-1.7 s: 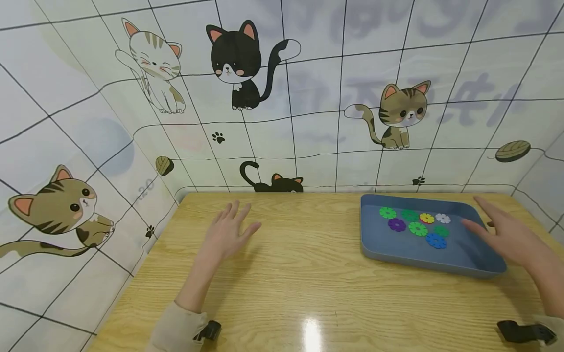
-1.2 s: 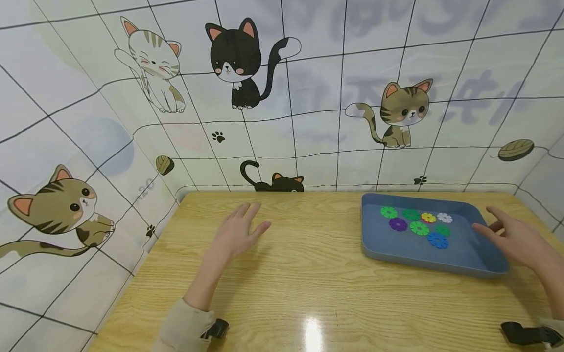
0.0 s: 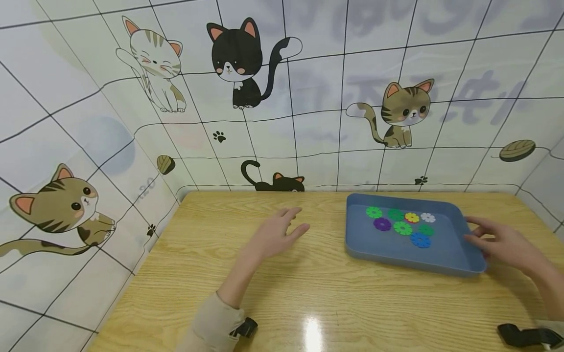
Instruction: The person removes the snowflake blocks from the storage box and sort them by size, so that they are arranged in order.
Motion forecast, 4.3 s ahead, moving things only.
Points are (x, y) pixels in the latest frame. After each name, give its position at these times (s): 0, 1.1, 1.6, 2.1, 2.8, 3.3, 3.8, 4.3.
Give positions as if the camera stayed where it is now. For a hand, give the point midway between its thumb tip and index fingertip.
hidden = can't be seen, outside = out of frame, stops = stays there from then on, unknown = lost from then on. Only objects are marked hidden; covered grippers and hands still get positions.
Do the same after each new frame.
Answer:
purple snowflake block: (382, 224) (382, 224) (382, 224) (375, 227) (374, 224) (348, 209) (319, 212) (317, 215)
left hand: (309, 217) (369, 223) (379, 225) (378, 226) (379, 223) (352, 207) (323, 210) (320, 213)
right hand: (469, 228) (458, 226) stops

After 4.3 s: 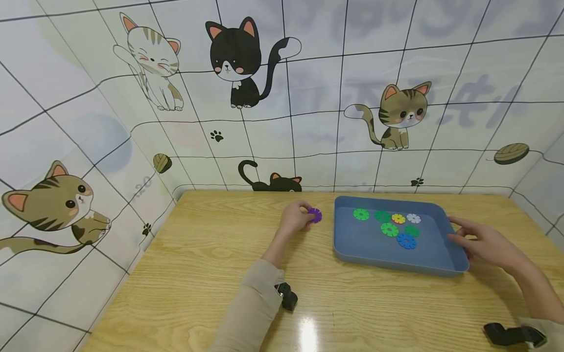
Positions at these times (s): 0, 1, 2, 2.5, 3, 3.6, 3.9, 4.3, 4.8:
light green snowflake block: (361, 214) (361, 214) (361, 214) (361, 214) (363, 217) (366, 227) (369, 227) (364, 220) (343, 210)
left hand: (317, 214) (317, 212) (360, 212) (370, 213) (370, 216) (375, 228) (377, 226) (372, 216) (350, 206)

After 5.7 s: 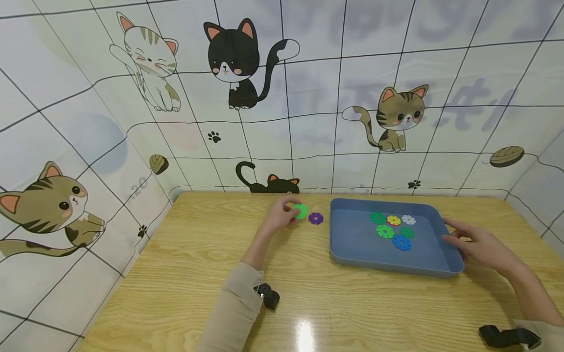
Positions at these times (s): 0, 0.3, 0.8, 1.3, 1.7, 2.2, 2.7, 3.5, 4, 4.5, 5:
light green snowflake block: (385, 232) (385, 232) (385, 232) (385, 232) (385, 232) (385, 232) (385, 232) (385, 232) (386, 232) (387, 230) (376, 219)
left hand: (304, 208) (301, 211) (304, 213) (304, 213) (309, 208) (332, 207) (361, 220) (384, 228) (388, 230) (387, 227) (376, 217)

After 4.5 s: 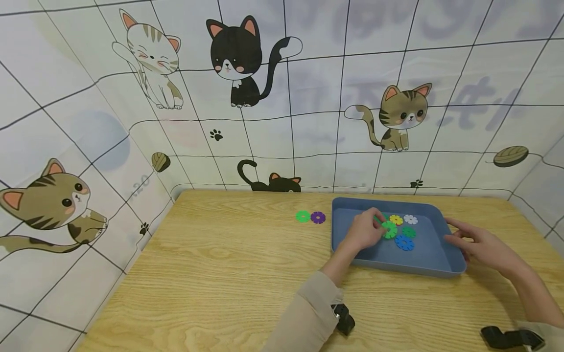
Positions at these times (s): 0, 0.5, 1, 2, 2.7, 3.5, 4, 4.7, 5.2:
light green snowflake block: (389, 230) (378, 218) (342, 207) (287, 212) (288, 215) stops
left hand: (389, 227) (378, 216) (342, 206) (289, 210) (288, 213) (286, 211) (307, 204) (363, 219) (393, 235)

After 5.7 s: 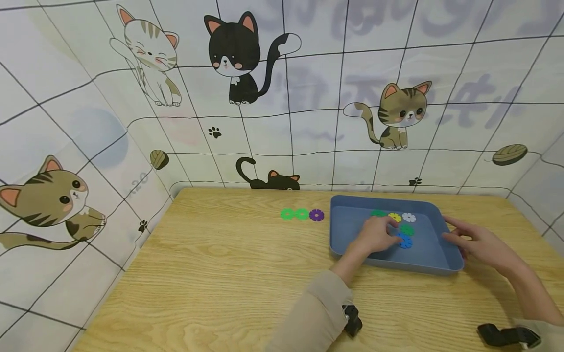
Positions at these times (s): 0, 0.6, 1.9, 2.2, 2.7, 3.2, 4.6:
blue snowflake block: (404, 241) (403, 239) (331, 203) (303, 202) (272, 208) (271, 213) hidden
left hand: (404, 234) (404, 236) (330, 202) (304, 200) (273, 207) (271, 211) (301, 202)

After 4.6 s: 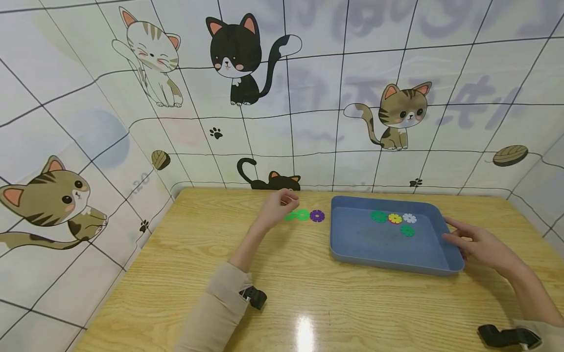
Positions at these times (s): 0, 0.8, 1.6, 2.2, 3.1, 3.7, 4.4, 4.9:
dark green snowflake block: (379, 216) (379, 216) (379, 216) (379, 220) (372, 223) (364, 217) (330, 207) (288, 206)
left hand: (302, 202) (356, 214) (380, 222) (384, 221) (378, 222) (369, 214) (330, 204) (290, 204)

